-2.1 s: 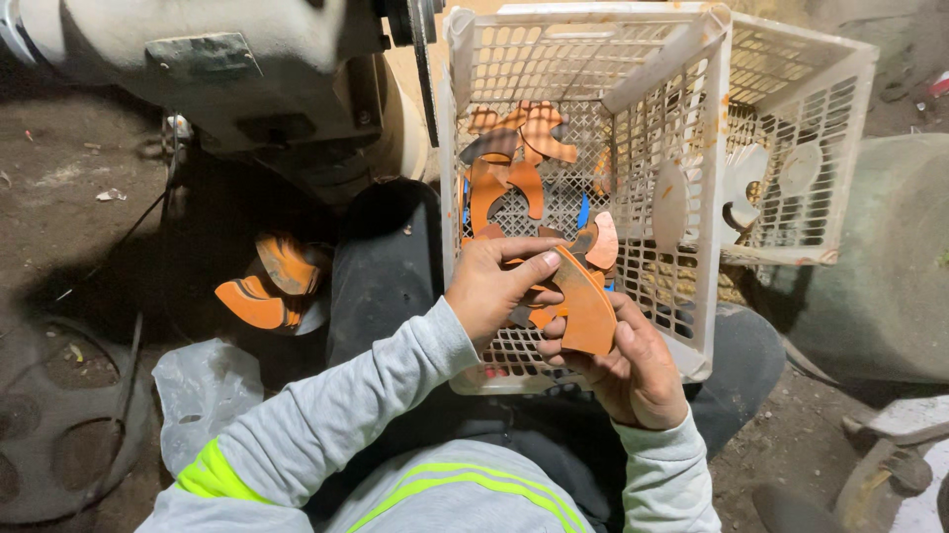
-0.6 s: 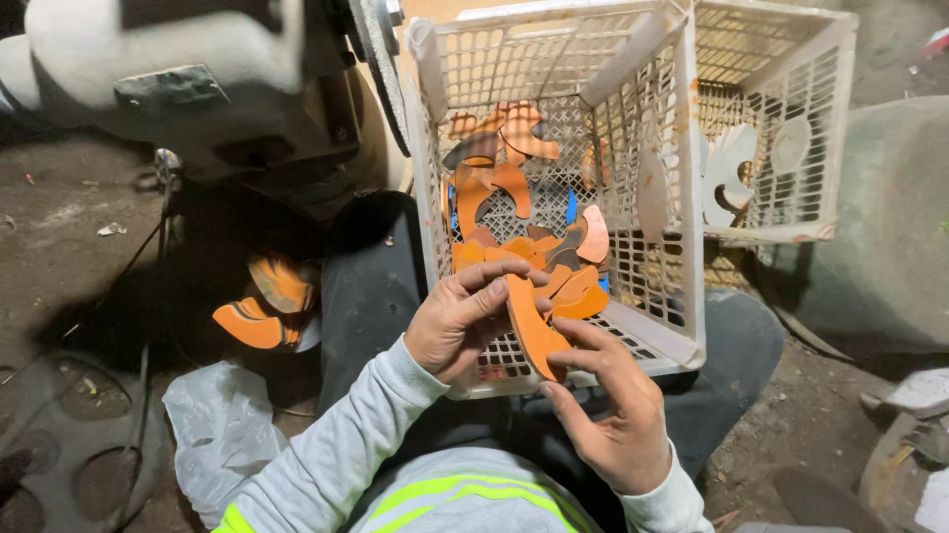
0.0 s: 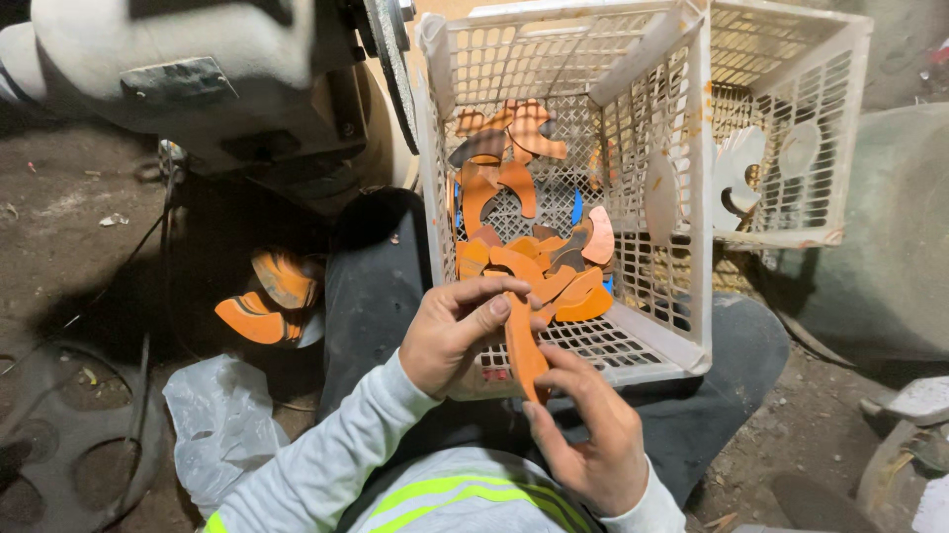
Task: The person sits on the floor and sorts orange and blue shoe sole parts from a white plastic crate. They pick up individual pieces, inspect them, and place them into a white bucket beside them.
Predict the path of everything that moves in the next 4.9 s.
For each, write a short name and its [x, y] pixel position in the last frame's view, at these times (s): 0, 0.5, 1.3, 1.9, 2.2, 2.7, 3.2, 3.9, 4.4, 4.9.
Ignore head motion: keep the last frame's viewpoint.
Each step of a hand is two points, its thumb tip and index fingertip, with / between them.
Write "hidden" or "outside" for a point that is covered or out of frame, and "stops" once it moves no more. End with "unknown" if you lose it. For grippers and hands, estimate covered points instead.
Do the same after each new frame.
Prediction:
stack of curved orange sole pieces: [523, 346] [484, 338] [254, 286] [282, 273] [284, 272] [292, 275] [282, 282] stops
curved yellow-orange sole piece: hidden hidden hidden hidden hidden hidden hidden [542, 241] [518, 330] [428, 336]
left hand: [503, 302]/[525, 286] [474, 364]/[467, 326] [238, 295]/[226, 276] [263, 283]/[255, 269] [270, 284]/[262, 270] [279, 286]/[266, 274] [257, 276]/[235, 261] [406, 297]/[401, 274] [508, 352]/[522, 304] [417, 337]/[443, 308]
right hand: [531, 405]/[543, 376] [495, 395]/[499, 366] [540, 347]/[541, 328] [523, 347]/[524, 328] [523, 347]/[523, 328] [521, 347]/[519, 327] [533, 350]/[531, 322] [551, 221]/[551, 212] [550, 329]/[545, 300] [534, 243]/[525, 227]

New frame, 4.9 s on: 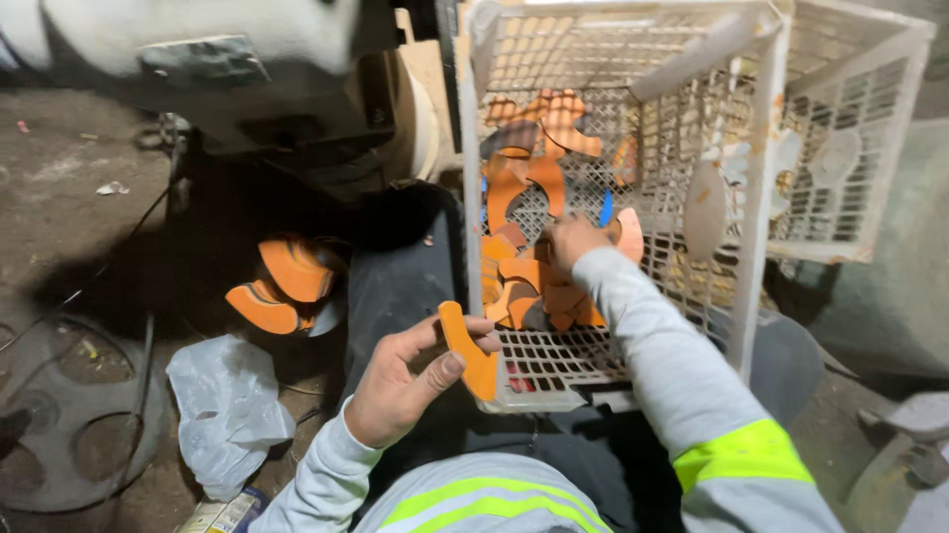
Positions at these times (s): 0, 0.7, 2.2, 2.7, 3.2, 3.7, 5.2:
curved yellow-orange sole piece: [470, 355] [489, 333] [602, 364] [632, 317] [676, 312] [684, 302] [573, 351]
scuffed curved orange sole piece: hidden [576, 262] [607, 368] [635, 319] [681, 312] [693, 302] [661, 340]
curved orange sole piece: hidden hidden hidden hidden [611, 147] [603, 295] [566, 354]
left hand: [461, 359]/[483, 325] [483, 335]/[493, 306] [589, 310]/[595, 307] [582, 120]/[577, 111] [632, 115]/[620, 107] [598, 250]/[614, 236] [564, 308]/[579, 290]
right hand: [559, 248]/[549, 230] [610, 280]/[614, 280] [647, 374]/[605, 356] [628, 356]/[645, 337] [684, 345]/[687, 326] [693, 338]/[698, 323] [634, 355]/[665, 342]

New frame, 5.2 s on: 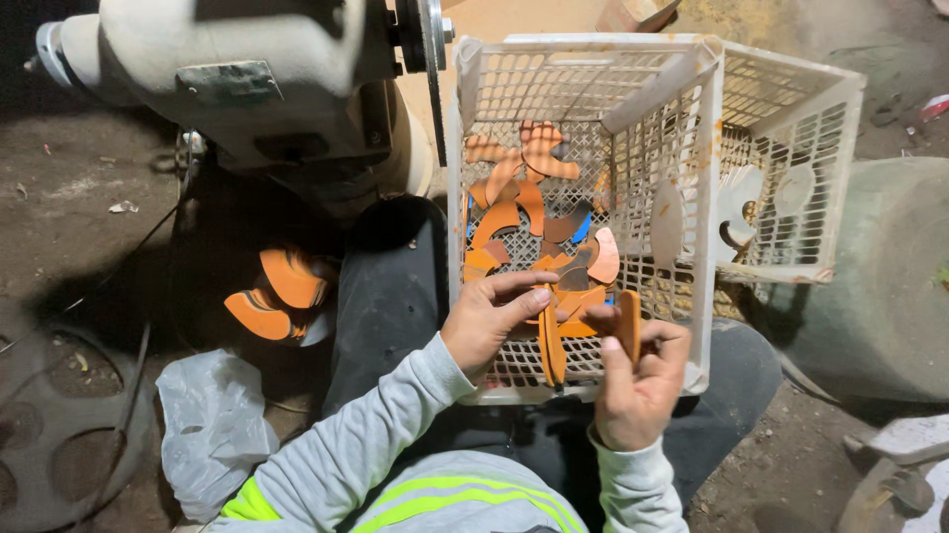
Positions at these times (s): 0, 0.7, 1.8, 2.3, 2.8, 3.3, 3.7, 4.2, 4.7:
curved yellow-orange sole piece: [550, 338] [547, 341] [541, 329] [543, 335] [531, 335] [521, 323] [384, 336] [243, 328] [255, 311]
scuffed curved orange sole piece: [629, 326] [574, 359] [572, 386] [573, 383] [594, 371] [564, 369] [495, 378] [550, 360] [574, 345]
curved orange sole piece: [544, 341] [544, 344] [538, 332] [547, 335] [560, 325] [523, 322] [389, 338] [256, 330] [267, 315]
left hand: [541, 297]/[555, 284] [555, 302]/[564, 277] [524, 327]/[540, 280] [533, 332]/[536, 286] [520, 319]/[526, 281] [503, 322]/[504, 272] [371, 335]/[375, 281] [211, 322]/[216, 304] [233, 305]/[222, 294]
right hand: [605, 340]/[632, 328] [533, 377]/[541, 343] [539, 396]/[556, 356] [540, 392]/[553, 357] [585, 363]/[568, 335] [530, 387]/[540, 346] [476, 396]/[471, 349] [533, 370]/[525, 337] [559, 352]/[551, 325]

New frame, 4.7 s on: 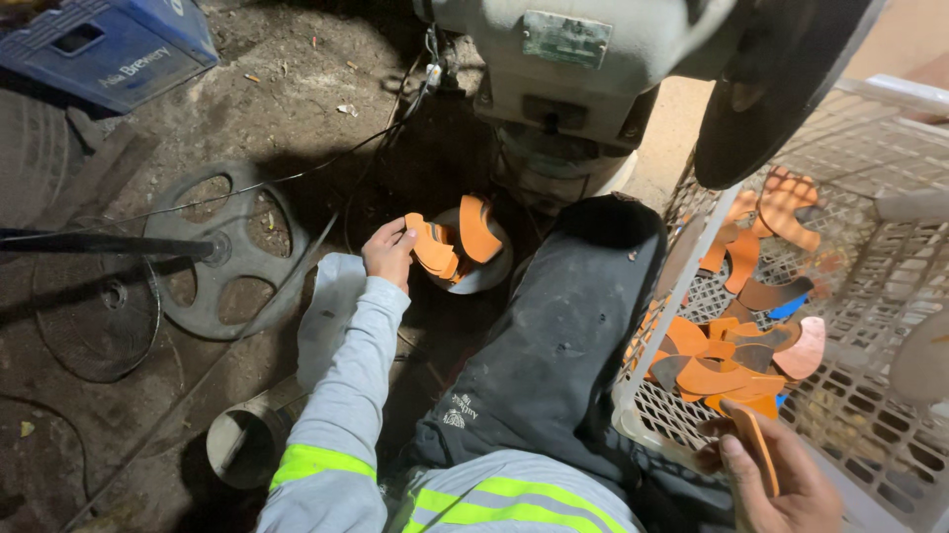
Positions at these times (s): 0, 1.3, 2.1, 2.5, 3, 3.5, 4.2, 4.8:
scuffed curved orange sole piece: [755, 446] [775, 424] [863, 439] [832, 438] [831, 471] [768, 483] [774, 412] [781, 397]
bunch of curved orange sole pieces: hidden hidden hidden [792, 382] hidden hidden [768, 377] [762, 364]
left hand: [414, 234]/[408, 220] [756, 306]/[779, 284] [805, 288]/[808, 257] [761, 383]/[752, 380] [774, 486]/[781, 433] [698, 471]/[738, 461] [747, 380]/[748, 373] [740, 376]/[747, 366]
right hand: [733, 443]/[734, 411] [787, 446]/[789, 425] [889, 441]/[891, 433] [862, 447]/[862, 431] [831, 459]/[837, 444] [806, 272]/[830, 257] [821, 225]/[821, 229] [711, 224]/[760, 214]

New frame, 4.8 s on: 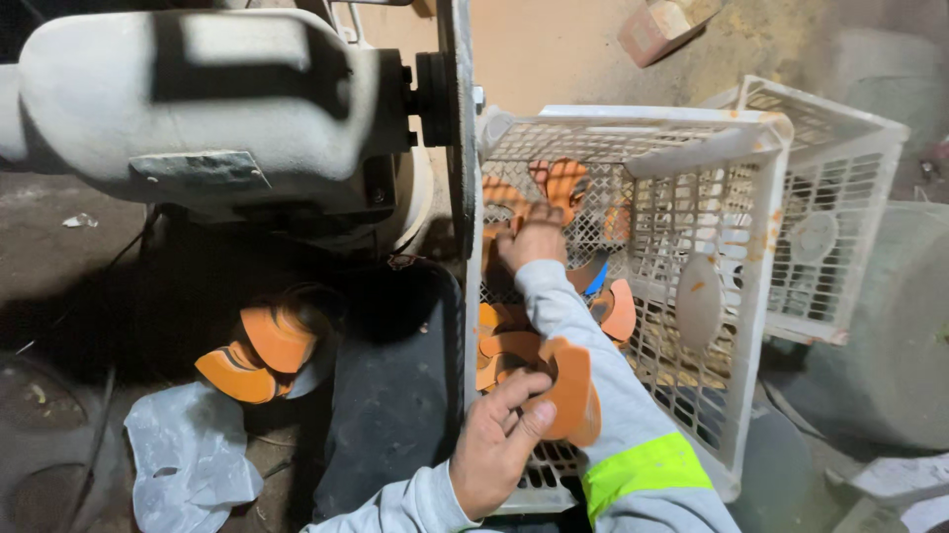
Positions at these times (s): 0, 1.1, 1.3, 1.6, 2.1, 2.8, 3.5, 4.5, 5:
bunch of curved orange sole pieces: [565, 388] [613, 464] [597, 470] [573, 456] [556, 479] [561, 518] [561, 525] [400, 510] [274, 332]
left hand: [548, 413]/[556, 391] [597, 488]/[617, 472] [587, 492]/[605, 491] [550, 457]/[586, 476] [546, 468]/[586, 488] [556, 504]/[590, 518] [561, 509]/[593, 532] [389, 514]/[396, 478] [245, 327]/[242, 315]
right hand: [508, 228]/[544, 204] [688, 474]/[628, 404] [653, 475]/[616, 415] [620, 445]/[611, 434] [609, 462]/[610, 463] outside/[632, 488] [626, 530]/[625, 497] [439, 507]/[403, 484] [544, 432]/[535, 371]

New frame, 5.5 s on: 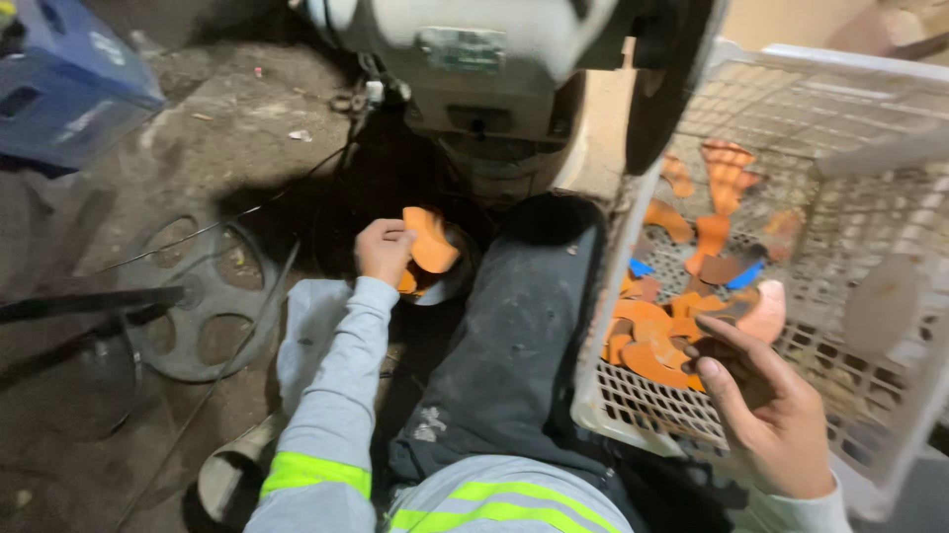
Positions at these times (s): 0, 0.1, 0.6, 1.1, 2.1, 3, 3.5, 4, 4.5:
curved orange sole piece: hidden hidden hidden hidden [751, 251] [875, 325] [779, 388] [741, 295] [740, 293]
left hand: [408, 232]/[402, 226] [411, 235]/[403, 226] [521, 217]/[522, 204] [715, 193]/[713, 179] [744, 256]/[725, 234] [820, 321]/[852, 307] [752, 359]/[762, 371] [745, 268]/[767, 264] [732, 261]/[761, 254]
right hand: [703, 366]/[704, 322] [718, 367]/[718, 325] [745, 407]/[761, 376] [749, 416]/[770, 382] [742, 404]/[763, 374] [738, 410]/[765, 386] [785, 431]/[794, 414] [813, 359]/[792, 349] [768, 373]/[768, 348]

